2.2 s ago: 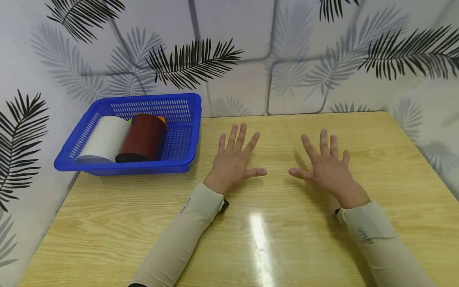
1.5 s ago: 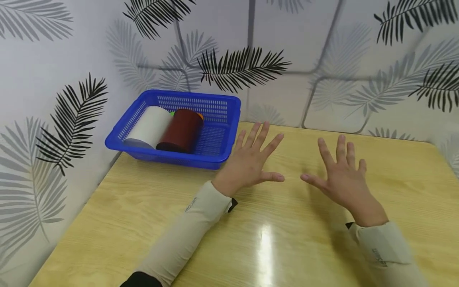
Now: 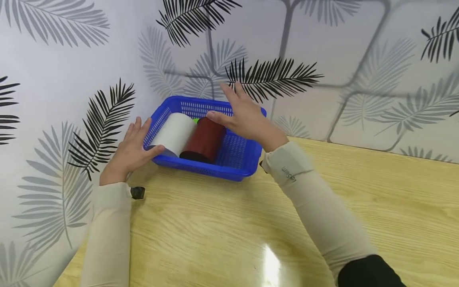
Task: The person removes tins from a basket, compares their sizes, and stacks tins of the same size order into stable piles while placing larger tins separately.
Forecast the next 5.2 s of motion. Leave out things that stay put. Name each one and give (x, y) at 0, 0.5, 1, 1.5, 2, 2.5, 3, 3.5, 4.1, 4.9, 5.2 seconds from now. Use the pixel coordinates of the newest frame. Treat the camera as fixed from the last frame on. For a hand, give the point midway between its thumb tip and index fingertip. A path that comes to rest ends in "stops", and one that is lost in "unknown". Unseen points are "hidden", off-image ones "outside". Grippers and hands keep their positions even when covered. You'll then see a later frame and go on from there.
large dark brown tin: (205, 141) (205, 141) (203, 143) (209, 143) (210, 141) (215, 118) (251, 119) (290, 132) (358, 153) (375, 150) (374, 151)
right hand: (218, 102) (209, 102) (209, 120) (217, 126) (218, 124) (223, 94) (256, 102) (294, 119) (356, 138) (380, 142) (390, 136)

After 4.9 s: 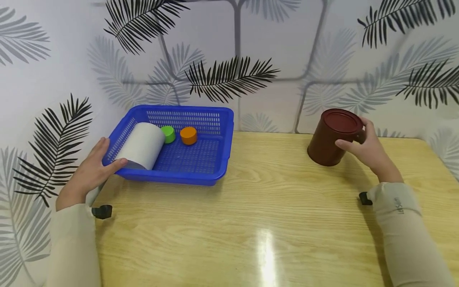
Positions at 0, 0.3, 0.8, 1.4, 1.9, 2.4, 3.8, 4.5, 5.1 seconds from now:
large white tin: (141, 146) (141, 146) (141, 146) (141, 146) (141, 146) (141, 146) (138, 142) (138, 134) (148, 119)
right hand: (340, 129) (346, 123) (295, 112) (223, 102) (184, 90) (167, 102) (151, 130) (151, 123) (160, 114)

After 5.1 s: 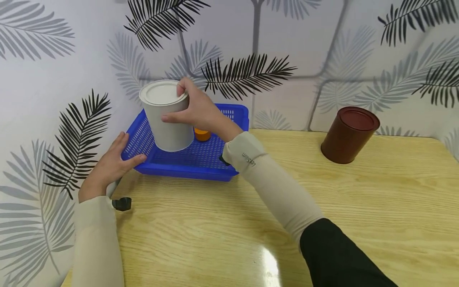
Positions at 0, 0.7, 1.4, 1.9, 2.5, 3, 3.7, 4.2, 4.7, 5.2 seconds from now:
large white tin: (168, 116) (224, 114) (255, 116) (296, 132) (347, 164) (362, 170) stops
right hand: (179, 110) (230, 108) (259, 113) (298, 130) (349, 163) (365, 170) (347, 140) (290, 116) (243, 95) (206, 75)

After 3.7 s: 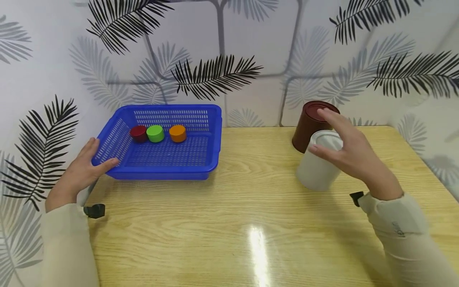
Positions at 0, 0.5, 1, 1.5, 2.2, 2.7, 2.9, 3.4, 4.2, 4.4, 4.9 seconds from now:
small orange tin: (178, 133) (178, 133) (178, 133) (178, 133) (178, 133) (176, 134) (176, 137) (169, 144) (189, 122) (203, 130) (237, 134)
right hand: (307, 132) (254, 112) (208, 94) (172, 76) (163, 96) (179, 132) (180, 140) (171, 142) (191, 124) (204, 131) (234, 134)

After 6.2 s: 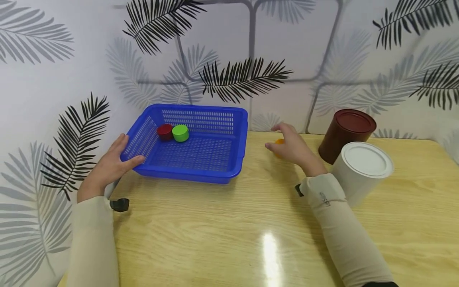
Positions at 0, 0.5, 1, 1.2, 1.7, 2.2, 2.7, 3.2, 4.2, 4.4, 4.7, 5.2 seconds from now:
small green tin: (181, 133) (181, 133) (181, 133) (181, 133) (180, 133) (177, 139) (179, 144) (188, 139) (271, 132) (287, 132) (286, 138) (284, 139)
right hand: (266, 137) (217, 118) (192, 115) (192, 123) (186, 134) (185, 137) (182, 145) (187, 141) (266, 133) (280, 133) (282, 137) (281, 137)

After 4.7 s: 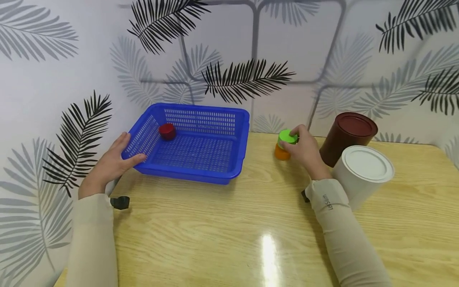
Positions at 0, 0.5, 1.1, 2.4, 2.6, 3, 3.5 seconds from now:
small dark red tin: (167, 131) (167, 131) (167, 131) (167, 131) (167, 131) (173, 135) (181, 137)
right hand: (283, 139) (282, 139) (258, 117) (185, 128) (175, 130) (177, 140) (184, 138)

